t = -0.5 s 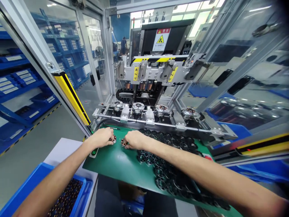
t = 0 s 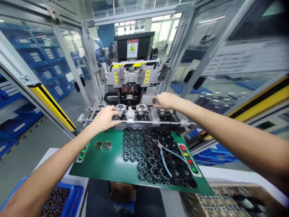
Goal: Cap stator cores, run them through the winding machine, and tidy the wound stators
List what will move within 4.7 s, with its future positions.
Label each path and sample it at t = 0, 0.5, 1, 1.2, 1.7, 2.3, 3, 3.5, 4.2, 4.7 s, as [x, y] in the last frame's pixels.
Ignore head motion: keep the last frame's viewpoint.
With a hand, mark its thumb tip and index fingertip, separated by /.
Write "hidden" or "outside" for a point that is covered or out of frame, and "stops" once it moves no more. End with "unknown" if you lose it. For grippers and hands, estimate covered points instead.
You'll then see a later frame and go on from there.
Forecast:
copper-wound stator: [142, 107] [143, 106] [144, 107] [147, 93] [95, 154] [97, 152] stops
copper-wound stator: [164, 108] [165, 107] [171, 94] [172, 125] [115, 170] [104, 154] stops
black-capped stator core: hidden hidden hidden hidden hidden [123, 158] [100, 170] [94, 174] [98, 179] [94, 107]
black-capped stator core: hidden hidden hidden hidden hidden [133, 160] [113, 172] [115, 173] [112, 174] [120, 104]
left hand: [119, 121]/[119, 117] [144, 111]/[141, 107] [146, 109]/[142, 105] [151, 99]/[145, 100] [98, 157]/[95, 161] [128, 162]/[128, 157] [105, 173]/[104, 164] [101, 175]/[101, 166] [103, 178]/[103, 170] [99, 110]/[99, 103]
right hand: [154, 108]/[153, 105] [162, 114]/[163, 113] [168, 104]/[172, 104] [175, 133]/[180, 137] [116, 177]/[118, 177] [135, 161]/[135, 159] [115, 175]/[114, 168] [118, 174]/[117, 165] [112, 177]/[111, 169] [121, 106]/[121, 101]

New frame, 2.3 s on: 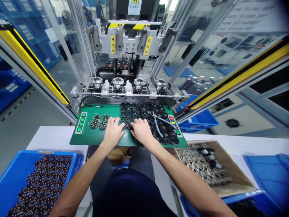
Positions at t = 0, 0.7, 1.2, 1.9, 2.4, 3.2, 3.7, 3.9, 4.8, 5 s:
black-capped stator core: [122, 125] [102, 136] [99, 138] [101, 144] [91, 75] [97, 78] [99, 83] [99, 81] [98, 79] [98, 79]
black-capped stator core: [131, 126] [115, 136] [119, 135] [114, 139] [121, 73] [119, 77] [117, 82] [118, 81] stops
black-capped stator core: hidden hidden hidden hidden hidden hidden hidden hidden [116, 130] [113, 137]
black-capped stator core: hidden hidden hidden hidden hidden hidden hidden hidden [128, 127] [123, 133]
left hand: [125, 130]/[126, 126] [104, 140]/[103, 133] [102, 141]/[101, 134] [103, 144]/[102, 138] [94, 80]/[94, 72] [96, 82]/[99, 77] [100, 87]/[100, 78] [101, 87]/[101, 77] [115, 132]/[115, 123] [116, 143]/[113, 131]
right hand: [132, 128]/[132, 128] [114, 141]/[113, 135] [117, 138]/[116, 132] [111, 143]/[111, 137] [119, 77]/[118, 71] [118, 82]/[118, 77] [119, 88]/[115, 78] [119, 90]/[115, 78] [126, 132]/[127, 123] [121, 139]/[121, 128]

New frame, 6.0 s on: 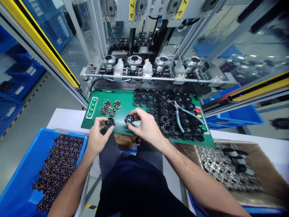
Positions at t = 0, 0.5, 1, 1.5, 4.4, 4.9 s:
copper-wound stator: [104, 110] [104, 110] [104, 110] [104, 110] [101, 109] [109, 145]
black-capped stator core: [110, 122] [111, 131] [147, 62] [165, 47] [163, 56] [163, 56]
black-capped stator core: [129, 119] [127, 125] [218, 41] [204, 47] [196, 57] [196, 57]
left hand: [113, 126]/[108, 118] [114, 132]/[113, 125] [153, 69]/[150, 60] [165, 55]/[169, 46] [105, 111]/[97, 102] [113, 147]/[101, 137]
right hand: [128, 123]/[127, 116] [124, 129]/[123, 123] [202, 54]/[207, 44] [193, 56]/[197, 48] [194, 161]/[188, 158] [214, 136]/[204, 128]

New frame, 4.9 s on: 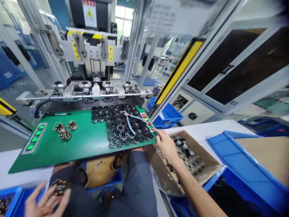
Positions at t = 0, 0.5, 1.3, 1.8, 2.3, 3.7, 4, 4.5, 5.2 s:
copper-wound stator: [59, 187] [111, 191] [114, 172] [111, 180] [112, 181] [103, 187] [105, 190] [111, 192] [112, 190]
left hand: [67, 188]/[46, 179] [113, 198]/[106, 168] [108, 178]/[105, 173] [106, 180]/[106, 177] [103, 191]/[94, 175] [111, 185]/[106, 177] [111, 185]/[107, 179] [105, 179]/[117, 197] [113, 198]/[116, 194]
right hand: [158, 135]/[152, 131] [111, 194]/[106, 174] [113, 174]/[113, 164] [110, 182]/[109, 168] [113, 185]/[111, 166] [112, 181]/[112, 181] [105, 184]/[106, 182] [116, 195]/[117, 197] [117, 197]/[120, 203]

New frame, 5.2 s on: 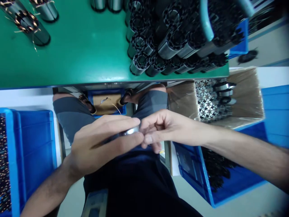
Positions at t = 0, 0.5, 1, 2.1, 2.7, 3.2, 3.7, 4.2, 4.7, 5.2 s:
copper-wound stator: [131, 131] [131, 129] [129, 132] [81, 47] stops
copper-wound stator: [33, 28] [33, 28] [33, 28] [24, 32] [126, 111] [132, 115] [131, 128] [131, 129] [127, 137] [118, 125]
left hand: [133, 140]/[141, 140] [131, 136]/[138, 137] [129, 134]/[133, 130] [44, 44]/outside [105, 127]/[114, 126] [119, 121]/[116, 111] [123, 125]/[121, 123] [134, 154]/[112, 108] [132, 133]/[130, 125] [134, 125]/[118, 113]
right hand: [142, 143]/[142, 144] [150, 144]/[155, 136] [153, 147]/[157, 133] [133, 150]/[133, 155] [120, 119]/[113, 95] [129, 118]/[121, 100] [129, 132]/[120, 101] [134, 134]/[124, 95] [139, 116]/[143, 120] [131, 127]/[134, 129]

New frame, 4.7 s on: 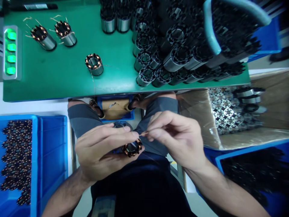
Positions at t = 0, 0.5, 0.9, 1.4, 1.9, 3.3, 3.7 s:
copper-wound stator: [133, 146] [123, 136] [122, 139] [125, 141] [136, 151] [138, 144] [110, 133]
left hand: [138, 143]/[135, 136] [140, 135]/[125, 124] [138, 135]/[128, 132] [132, 133]/[136, 136] [144, 156]/[147, 148] [134, 146]/[141, 149] [113, 134]/[111, 130]
right hand: [144, 128]/[148, 132] [136, 138]/[139, 140] [128, 137]/[128, 126] [138, 145]/[140, 145] unknown

